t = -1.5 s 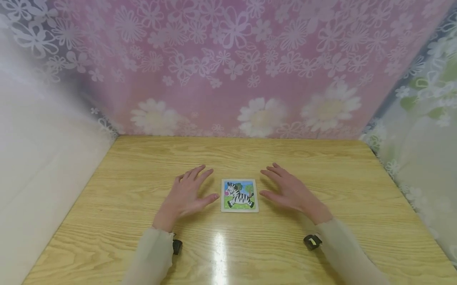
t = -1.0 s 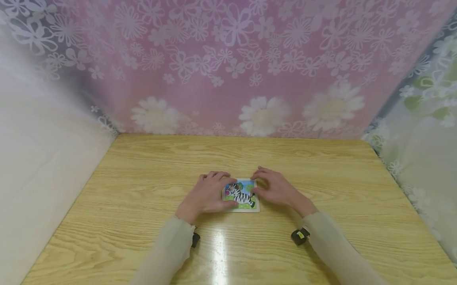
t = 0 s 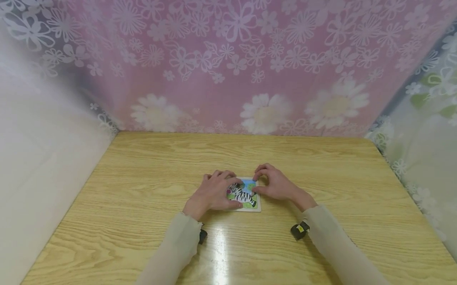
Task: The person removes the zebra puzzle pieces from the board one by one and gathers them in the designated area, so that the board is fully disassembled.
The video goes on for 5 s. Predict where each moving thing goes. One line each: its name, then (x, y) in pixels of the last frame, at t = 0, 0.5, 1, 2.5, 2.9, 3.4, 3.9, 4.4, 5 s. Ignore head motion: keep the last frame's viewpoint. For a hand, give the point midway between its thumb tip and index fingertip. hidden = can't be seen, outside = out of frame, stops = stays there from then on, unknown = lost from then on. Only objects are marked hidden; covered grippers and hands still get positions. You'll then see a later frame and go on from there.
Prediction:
blue and green sky-and-tree corner puzzle piece: (251, 184) (251, 184) (251, 184) (251, 184) (250, 184) (250, 183) (255, 181) (279, 176) (295, 173)
right hand: (258, 185) (257, 185) (257, 184) (257, 183) (256, 183) (256, 182) (262, 177) (284, 172) (301, 169)

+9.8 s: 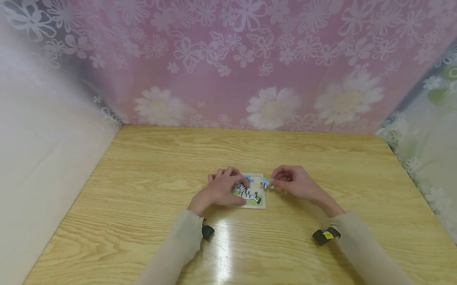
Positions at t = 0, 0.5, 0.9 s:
zebra rump and tail puzzle piece: (267, 184) (290, 179) (303, 176)
right hand: (276, 180) (299, 175) (312, 172)

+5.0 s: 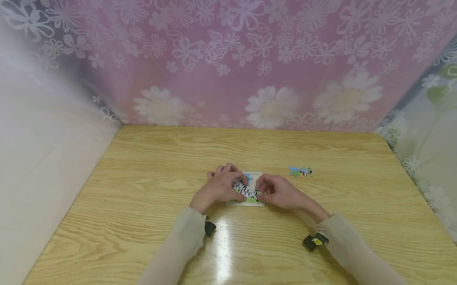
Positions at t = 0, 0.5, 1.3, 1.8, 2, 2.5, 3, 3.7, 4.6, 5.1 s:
zebra hind leg and grass corner puzzle piece: (257, 195) (267, 187) (304, 176) (317, 173) stops
left hand: (252, 192) (252, 192) (252, 192) (252, 192) (252, 192) (251, 191) (246, 181) stops
right hand: (261, 194) (272, 183) (310, 172) (324, 169) (326, 168) (324, 168) (315, 167) (280, 171) (257, 179) (256, 179)

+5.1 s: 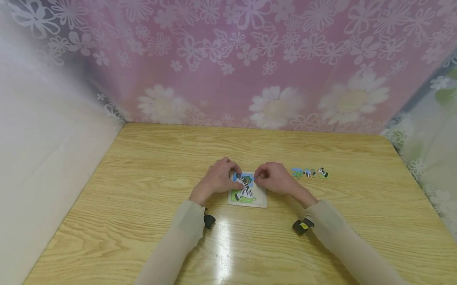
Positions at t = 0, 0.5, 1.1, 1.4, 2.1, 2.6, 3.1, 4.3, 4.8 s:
blue sky and zebra mane puzzle piece: (248, 179) (248, 178) (253, 175) (270, 173) (294, 181) (300, 184) (299, 185) hidden (301, 185)
left hand: (247, 180) (247, 181) (247, 180) (248, 183) (246, 189) stops
right hand: (259, 179) (260, 179) (265, 175) (280, 174) (305, 181) (311, 185) (309, 185) (273, 181) (261, 183)

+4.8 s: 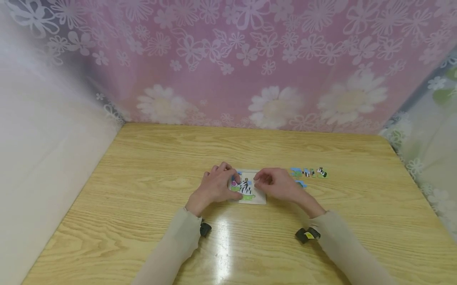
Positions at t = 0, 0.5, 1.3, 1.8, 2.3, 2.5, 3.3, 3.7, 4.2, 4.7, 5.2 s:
striped zebra body puzzle piece: (246, 186) (246, 186) (246, 187) (246, 186) (252, 184) (259, 181) (287, 182) (301, 184) (313, 186) stops
right hand: (260, 183) (255, 185) (255, 184) (255, 183) (260, 181) (267, 179) (294, 179) (308, 180) (320, 183) (320, 182) (317, 180)

